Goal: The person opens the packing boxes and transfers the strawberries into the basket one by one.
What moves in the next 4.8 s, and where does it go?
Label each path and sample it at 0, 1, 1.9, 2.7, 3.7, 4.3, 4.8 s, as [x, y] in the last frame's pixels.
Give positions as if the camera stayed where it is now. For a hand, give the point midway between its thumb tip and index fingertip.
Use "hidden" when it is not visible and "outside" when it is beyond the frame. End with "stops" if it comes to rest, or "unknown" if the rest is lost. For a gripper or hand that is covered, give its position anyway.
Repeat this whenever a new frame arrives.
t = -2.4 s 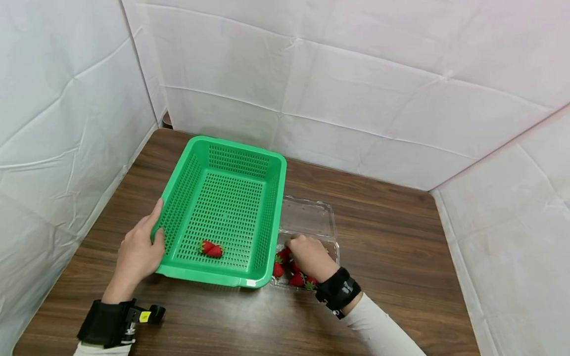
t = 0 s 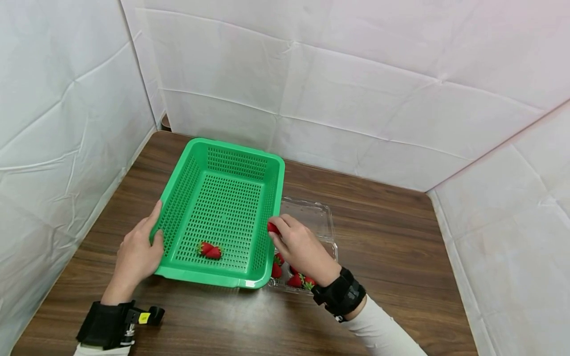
red strawberry: [273, 228] [259, 229] [242, 228] [235, 226] [219, 224] [206, 224] [200, 228]
right hand: [271, 227] [258, 229] [244, 228] [237, 227] [222, 225] [212, 223] [205, 224]

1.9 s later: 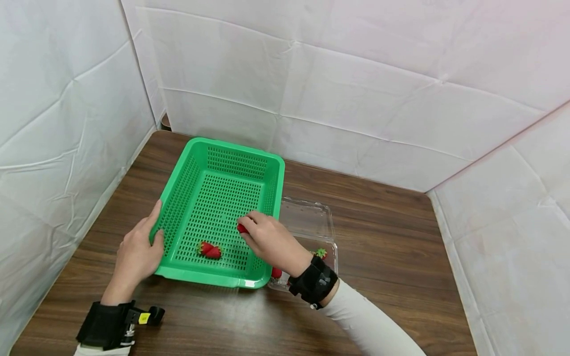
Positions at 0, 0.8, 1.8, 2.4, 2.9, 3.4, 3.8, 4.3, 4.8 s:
red strawberry: [242, 228] [235, 227] [219, 224] [206, 223] [200, 228] [198, 236] hidden hidden hidden
right hand: [244, 228] [237, 227] [222, 225] [212, 223] [205, 223] [207, 233] [207, 239] [212, 241] [216, 243]

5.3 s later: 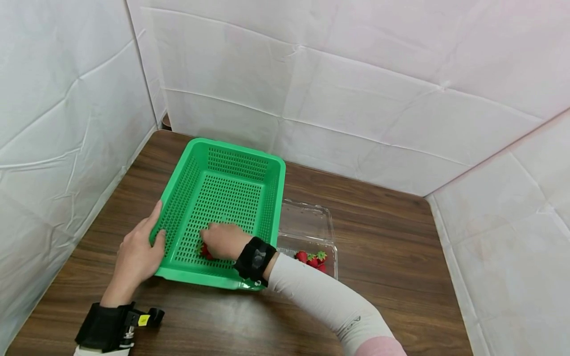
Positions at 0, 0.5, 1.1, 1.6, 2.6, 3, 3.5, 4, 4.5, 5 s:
right hand: [214, 239] [211, 233] [218, 224] [228, 221] [249, 220] [259, 220] [276, 221] [284, 230] [286, 238] [285, 253]

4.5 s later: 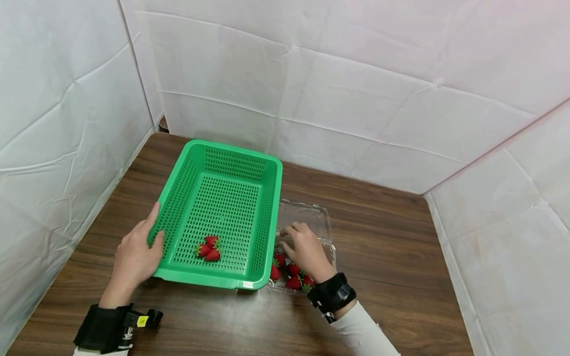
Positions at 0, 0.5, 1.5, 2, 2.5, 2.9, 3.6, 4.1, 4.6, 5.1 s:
red strawberry: [280, 259] [280, 259] [282, 260] [284, 259] [285, 252] [285, 250] [286, 241] [276, 236] [264, 234] [254, 235]
right hand: [284, 238] [283, 252] [281, 259] [281, 258] [282, 251] [283, 250] [284, 241] [272, 236] [262, 234] [253, 236]

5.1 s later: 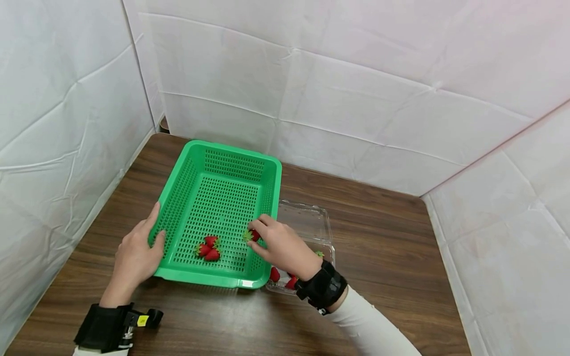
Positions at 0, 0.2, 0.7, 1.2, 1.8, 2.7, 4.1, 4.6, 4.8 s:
red strawberry: [254, 235] [251, 233] [246, 231] [241, 232] [236, 233] [224, 239] [220, 248] hidden hidden
right hand: [253, 236] [250, 234] [245, 233] [241, 234] [237, 236] [234, 238] [230, 241] stops

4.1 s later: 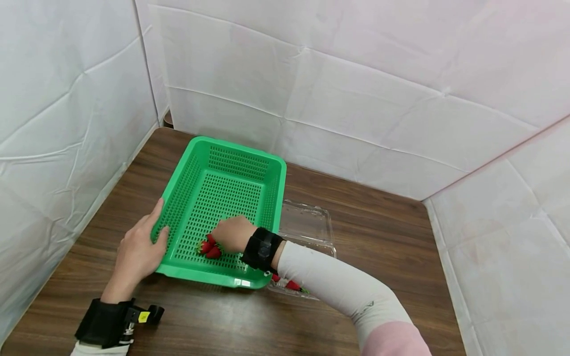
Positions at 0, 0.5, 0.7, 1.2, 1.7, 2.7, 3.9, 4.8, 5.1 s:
right hand: [233, 240] [230, 242] [230, 243] [228, 245] [230, 238] [263, 233] [281, 249] [281, 270] [282, 274]

